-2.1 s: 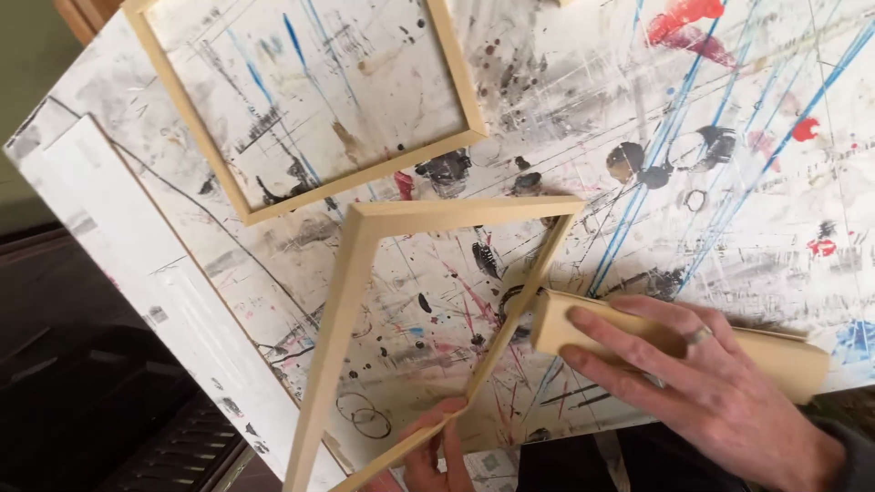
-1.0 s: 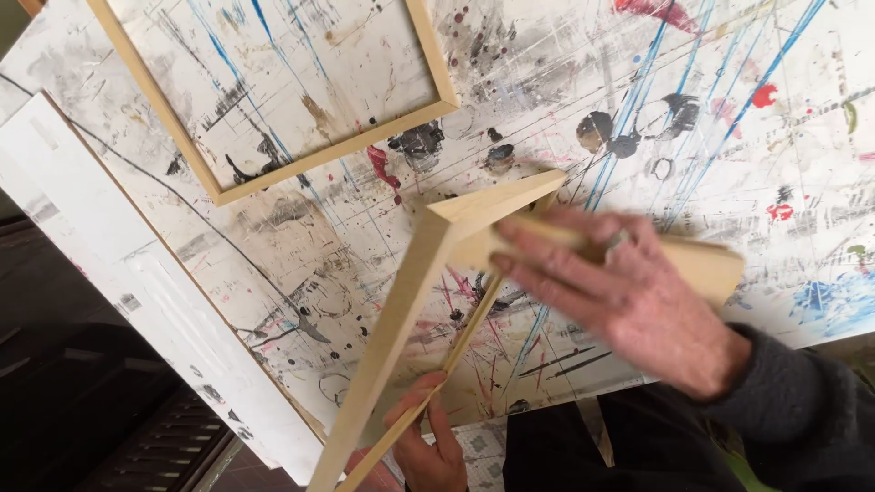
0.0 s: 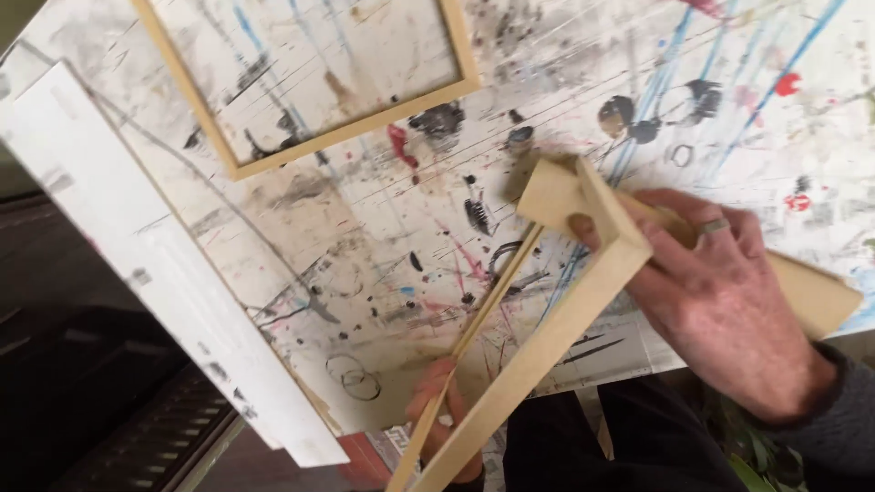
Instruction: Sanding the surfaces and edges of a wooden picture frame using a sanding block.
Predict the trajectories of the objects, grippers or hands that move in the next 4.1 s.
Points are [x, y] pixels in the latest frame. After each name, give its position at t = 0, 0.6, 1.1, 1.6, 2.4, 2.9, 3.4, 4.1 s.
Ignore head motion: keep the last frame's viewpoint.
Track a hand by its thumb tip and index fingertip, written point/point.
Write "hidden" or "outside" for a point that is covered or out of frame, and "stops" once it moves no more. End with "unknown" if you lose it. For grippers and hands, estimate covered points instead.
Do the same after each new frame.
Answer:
light wooden picture frame: [500, 284] [507, 287] [517, 282] [497, 317] [477, 327] [485, 309] stops
long tan sanding block: [684, 246] [671, 239] [674, 247] [594, 303] [606, 321] [522, 381] [518, 370] [524, 388]
left hand: [454, 385]/[439, 383] [459, 385]/[446, 383] [448, 382]/[441, 369] [448, 381]/[443, 369] [439, 381]/[425, 367] [440, 384]/[424, 371] [442, 380]/[419, 360] [445, 378]/[423, 357]
right hand: [626, 289]/[585, 251] [634, 284]/[592, 233] [620, 279]/[579, 249] [577, 291]/[541, 269] [572, 334]/[527, 318] [523, 360]/[496, 340] [511, 383]/[493, 366] [513, 408]/[489, 384]

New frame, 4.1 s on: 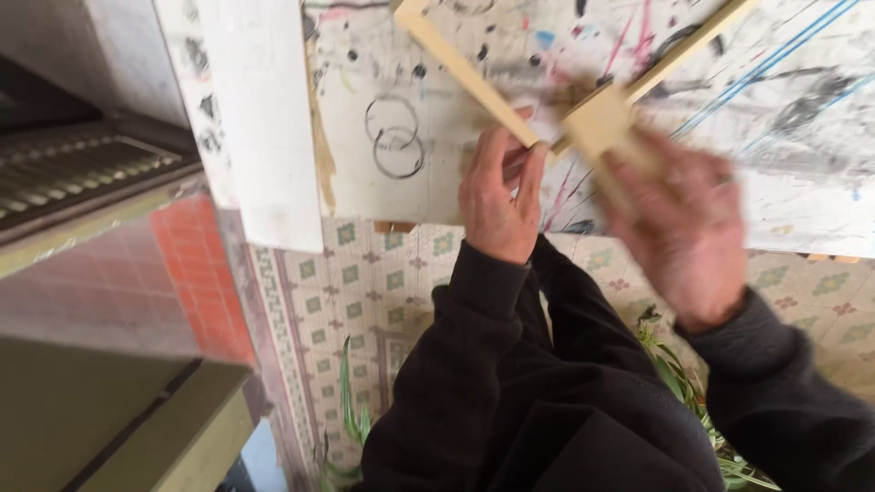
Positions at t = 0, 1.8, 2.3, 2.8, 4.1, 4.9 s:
light wooden picture frame: [670, 66] [738, 25] [716, 28] [661, 70] [711, 41] [660, 89]
long tan sanding block: [640, 180] [666, 180] [719, 169] [825, 75] [706, 177] [762, 201]
left hand: [543, 149]/[528, 116] [566, 173]/[563, 159] [574, 170]/[571, 163] [560, 168]/[555, 152] [547, 150]/[534, 132] [538, 179]/[536, 164]
right hand: [598, 210]/[602, 166] [687, 214]/[691, 172] [681, 169]/[675, 127] [746, 94]/[760, 43] [697, 158]/[684, 110] [720, 224]/[717, 182]

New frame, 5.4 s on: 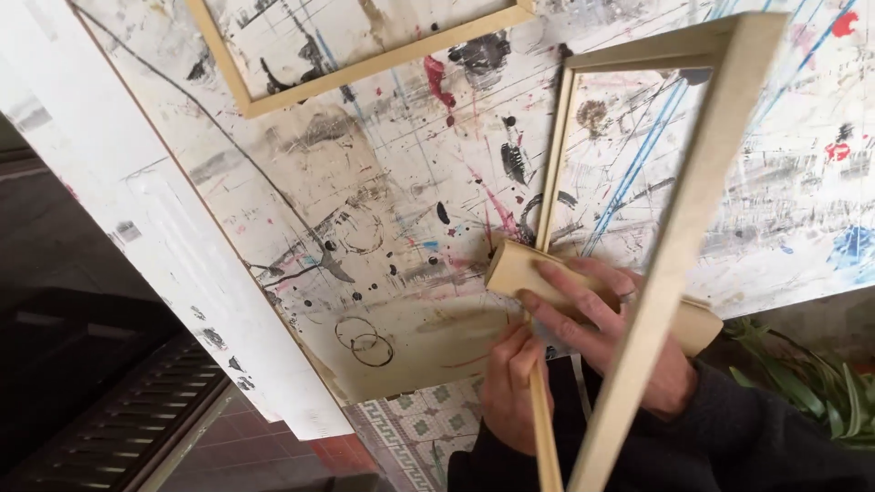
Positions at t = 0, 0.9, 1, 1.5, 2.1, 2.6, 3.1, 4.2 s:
light wooden picture frame: [552, 184] [556, 183] [547, 207] [524, 256] [541, 254] [553, 198] [568, 180] [578, 190]
long tan sanding block: [602, 298] [607, 313] [624, 209] [585, 258] [616, 266] [643, 166] [646, 274] [711, 306]
left hand: [540, 348]/[536, 339] [540, 353]/[530, 339] [535, 351]/[526, 338] [531, 351]/[519, 340] [538, 355]/[523, 344] [536, 350]/[526, 344] [542, 346]/[531, 342] [554, 344]/[557, 316]
right hand: [575, 326]/[534, 290] [595, 292]/[551, 275] [597, 222]/[559, 202] [584, 254]/[545, 232] [592, 264]/[566, 248] [598, 199]/[572, 177] [673, 250]/[624, 218] [676, 323]/[657, 284]

